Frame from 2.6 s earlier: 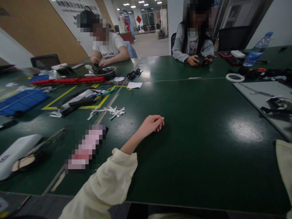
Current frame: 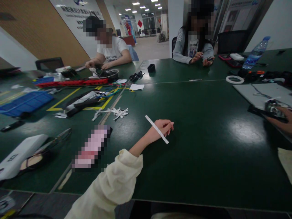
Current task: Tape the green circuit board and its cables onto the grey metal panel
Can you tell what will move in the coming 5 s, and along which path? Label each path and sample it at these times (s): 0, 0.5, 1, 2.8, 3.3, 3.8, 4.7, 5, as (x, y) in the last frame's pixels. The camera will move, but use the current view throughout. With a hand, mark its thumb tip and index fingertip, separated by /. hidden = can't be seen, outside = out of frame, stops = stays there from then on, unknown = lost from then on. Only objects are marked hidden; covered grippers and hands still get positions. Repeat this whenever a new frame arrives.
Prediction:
green circuit board with black bracket and cables: hidden hidden hidden hidden hidden (221, 121) (205, 126) (200, 130)

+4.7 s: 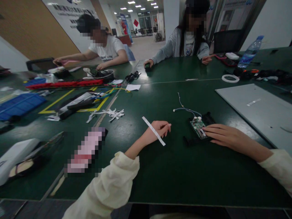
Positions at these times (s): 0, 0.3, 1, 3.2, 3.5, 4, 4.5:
green circuit board with black bracket and cables: (200, 127) (194, 131) (200, 122) (191, 131) stops
white tape strip: (286, 130) (286, 130) (286, 130) hidden (201, 143) (150, 142) (128, 141)
left hand: (171, 125)/(170, 133) (169, 122)/(169, 127) (170, 124)/(171, 115) (164, 125)/(168, 123) (165, 126)/(168, 123) (166, 127)/(166, 127) unknown
right hand: (215, 140)/(205, 135) (213, 136)/(201, 130) (216, 129)/(208, 120) unknown

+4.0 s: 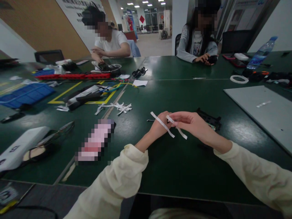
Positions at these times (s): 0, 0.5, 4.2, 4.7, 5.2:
grey metal panel: (269, 113) (269, 113) (270, 111) (268, 112) (263, 115)
white tape strip: (177, 127) (155, 125) (163, 125) (163, 125) (173, 123)
white tape strip: (263, 104) (263, 104) (278, 92) (252, 95) (233, 97)
right hand: (174, 124)/(167, 116) (159, 125)/(150, 121) (251, 105)/(263, 101) (242, 107)/(245, 103) (227, 113)/(229, 104)

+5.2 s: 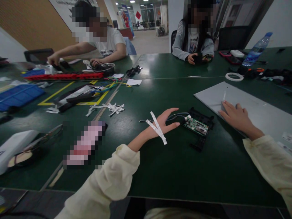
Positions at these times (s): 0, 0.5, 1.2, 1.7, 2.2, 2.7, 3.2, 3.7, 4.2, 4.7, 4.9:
green circuit board with black bracket and cables: (197, 127) (196, 125) (178, 128) (160, 113) (157, 109) (182, 119) (190, 124) (186, 121) stops
grey metal panel: (253, 116) (257, 118) (242, 118) (226, 122) (198, 131) (197, 131) (196, 130) (189, 128) stops
white tape strip: (158, 127) (176, 116) (152, 124) (131, 118) (131, 118) (157, 124) (170, 127) (166, 124) stops
white tape strip: (155, 129) (173, 118) (149, 129) (127, 120) (127, 120) (155, 130) (168, 132) (165, 128) stops
white tape strip: (224, 97) (216, 100) (204, 105) (185, 114) (164, 141) (246, 92) (236, 94) (222, 93) (219, 95) (218, 98) (213, 104)
left hand: (179, 125)/(179, 109) (189, 132)/(199, 106) (172, 137)/(176, 104) (157, 124)/(150, 88) (154, 119)/(145, 88) (177, 131)/(174, 99) (188, 135)/(184, 107) (183, 132)/(179, 104) stops
right hand: (220, 112)/(223, 103) (215, 114)/(216, 104) (205, 119)/(204, 107) (188, 131)/(183, 118) (182, 157)/(168, 143) (235, 110)/(235, 100) (226, 112)/(228, 101) (214, 113)/(216, 100) (213, 113)/(214, 100) (222, 108)/(214, 101) (222, 109)/(211, 105)

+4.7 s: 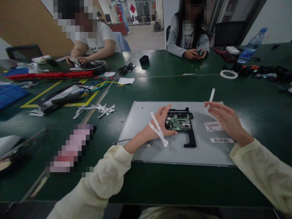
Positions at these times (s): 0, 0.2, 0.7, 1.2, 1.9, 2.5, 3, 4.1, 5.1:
white tape strip: (158, 127) (158, 127) (154, 126) (159, 136) (160, 141) (163, 143) (163, 143) (171, 144) (167, 143)
white tape strip: (157, 132) (157, 132) (153, 133) (156, 141) (159, 147) (162, 150) (162, 148) (171, 151) (167, 151)
white tape strip: (211, 99) (206, 105) (196, 117) (188, 138) (188, 137) (188, 141) (190, 135) (192, 137) (191, 138)
left hand: (177, 134)/(172, 105) (177, 134)/(172, 104) (177, 127)/(171, 101) (185, 137)/(181, 141) (184, 137)/(182, 140) (187, 141)/(187, 145) (186, 136)/(182, 140) (187, 136)/(180, 141) (179, 137)/(173, 139)
right hand: (215, 109)/(207, 102) (215, 110)/(204, 106) (207, 121)/(198, 115) (194, 141)/(187, 124) (192, 140)/(191, 141) (192, 143)/(190, 144) (197, 139)/(198, 143) (200, 134)/(208, 140) (204, 135)/(211, 139)

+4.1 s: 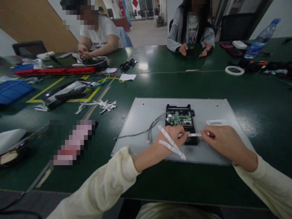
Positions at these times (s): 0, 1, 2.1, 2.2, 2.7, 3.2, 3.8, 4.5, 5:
white tape strip: (171, 141) (167, 141) (160, 142) (160, 143) (173, 123) (176, 118) (187, 109) (187, 110) (189, 112)
white tape strip: (171, 148) (167, 148) (160, 147) (160, 147) (172, 126) (171, 127) (180, 102) (180, 106) (182, 109)
left hand: (188, 133)/(181, 138) (180, 134)/(173, 136) (179, 129)/(171, 136) (178, 128)/(171, 136) (182, 139)/(184, 131) (177, 125)/(178, 139) (176, 103)/(181, 101) (177, 108)/(182, 105) (177, 110)/(184, 106)
right hand: (201, 132)/(209, 138) (205, 133)/(212, 137) (173, 151)/(172, 157) (174, 150)/(173, 154) (182, 135)/(181, 138) (186, 131)/(183, 133) (194, 113)/(192, 117) (193, 115)/(192, 118) (198, 117)/(193, 110)

